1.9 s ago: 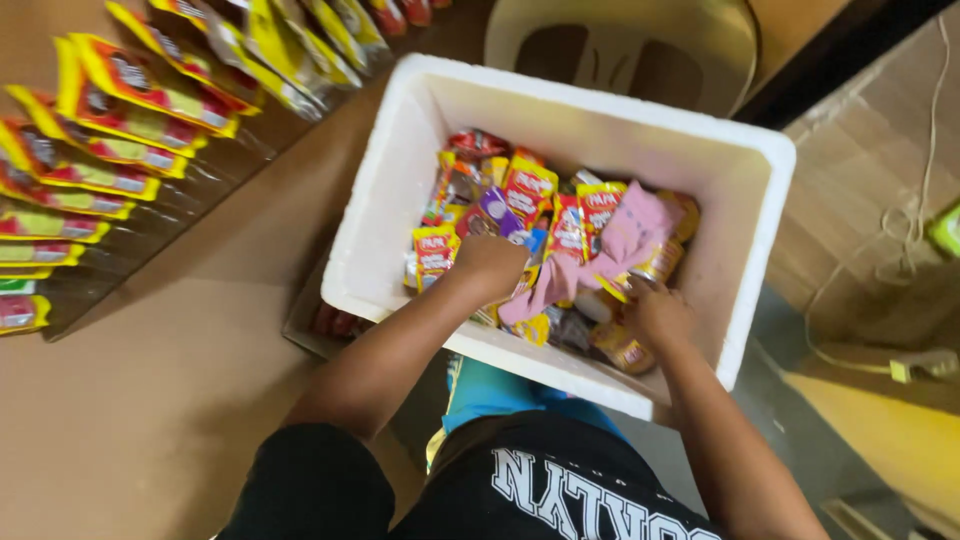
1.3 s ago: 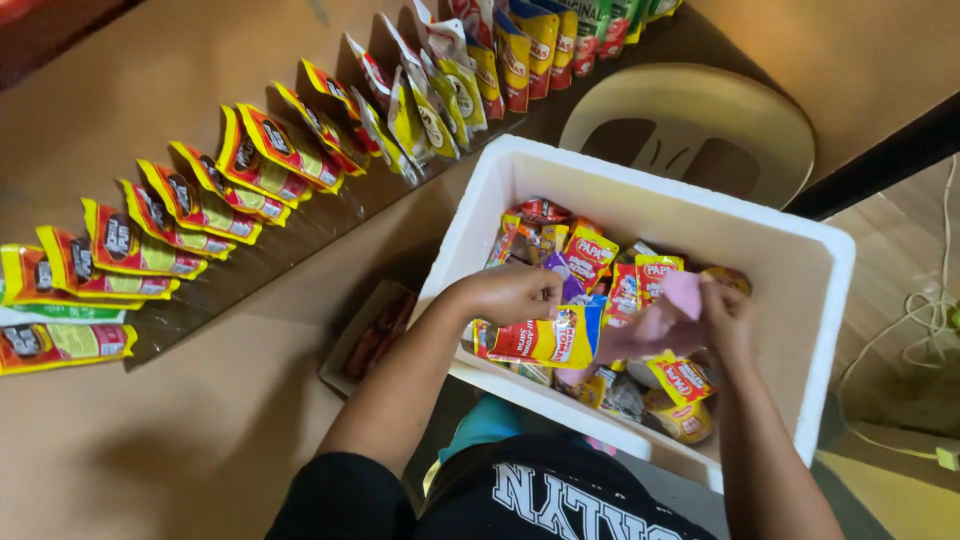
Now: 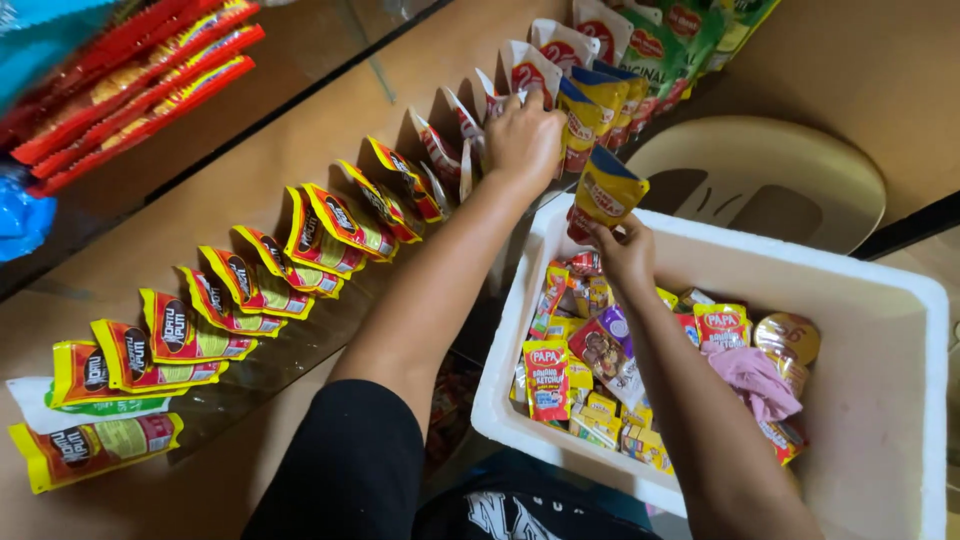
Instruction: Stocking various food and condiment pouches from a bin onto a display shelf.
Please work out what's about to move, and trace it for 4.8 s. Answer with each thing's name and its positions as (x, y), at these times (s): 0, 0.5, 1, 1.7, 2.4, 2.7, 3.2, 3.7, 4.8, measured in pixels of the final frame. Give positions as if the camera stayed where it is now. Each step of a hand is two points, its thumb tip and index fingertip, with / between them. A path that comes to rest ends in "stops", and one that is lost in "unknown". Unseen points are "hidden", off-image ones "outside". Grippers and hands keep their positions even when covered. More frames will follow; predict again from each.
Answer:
yellow, blue and red sauce pouch: (605, 195) (627, 176) (518, 152) (502, 145) stops
pink cloth: (754, 382) (754, 382) (754, 382) (754, 382) (754, 382) (754, 382) (754, 382) (768, 395) (687, 384)
yellow and white condiment pouch: hidden (575, 145) (470, 265) (419, 241) (439, 221) (443, 199) (396, 206) stops
Papa banana ketchup pouch: (675, 340) (675, 340) (675, 340) (675, 340) (675, 340) (675, 340) (675, 340) (675, 340) (715, 397)
left hand: (550, 129)/(553, 130) (564, 114)/(562, 108) (462, 244)/(456, 245) (410, 225)/(407, 226) (420, 241)/(412, 244) (427, 229)/(426, 215) (526, 284)/(524, 279) (688, 406)/(702, 392) (739, 401)/(739, 389)
right hand: (592, 222)/(595, 212) (612, 202)/(614, 195) (533, 177)/(535, 164) (503, 245)/(509, 230) (436, 263)/(446, 262) (434, 247)/(443, 250) (540, 307)/(546, 310) (745, 462)/(731, 423) (751, 412)/(782, 348)

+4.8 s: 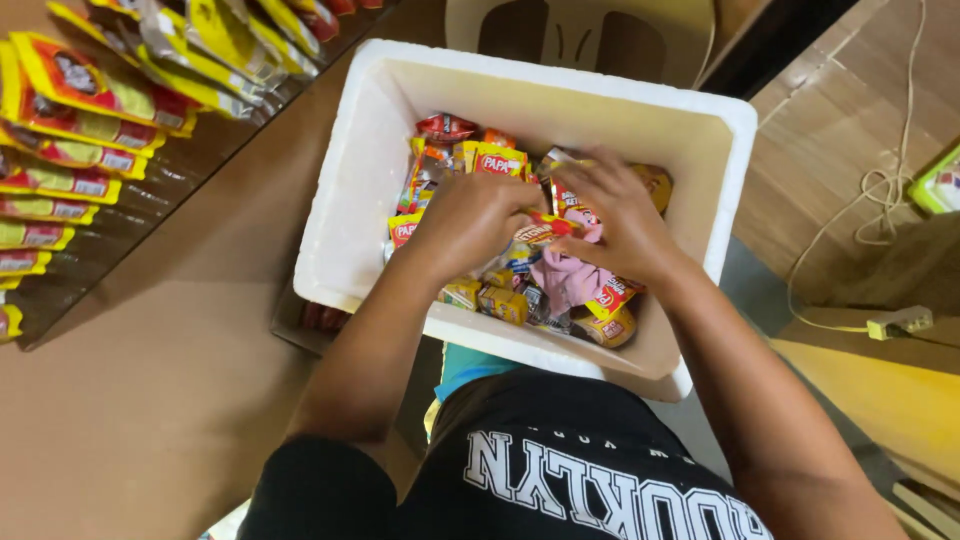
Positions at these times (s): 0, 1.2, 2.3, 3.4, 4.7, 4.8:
pink cloth: (573, 270) (573, 270) (573, 270) (577, 236) (560, 234) (555, 233)
Papa banana ketchup pouch: (546, 228) (211, 106) (100, 69) stops
Papa banana ketchup pouch: (497, 168) (497, 168) (497, 168) (486, 166) (536, 200) (532, 204)
left hand: (535, 218)/(535, 206) (159, 115)/(144, 97) (137, 74)/(83, 43) (493, 182)/(480, 169) (514, 194)/(512, 182) (516, 204)/(513, 188)
right hand: (562, 232)/(578, 157) (215, 130)/(236, 138) (187, 89)/(198, 82) (552, 251)/(549, 245) (545, 251)/(541, 245) (547, 250)/(541, 243)

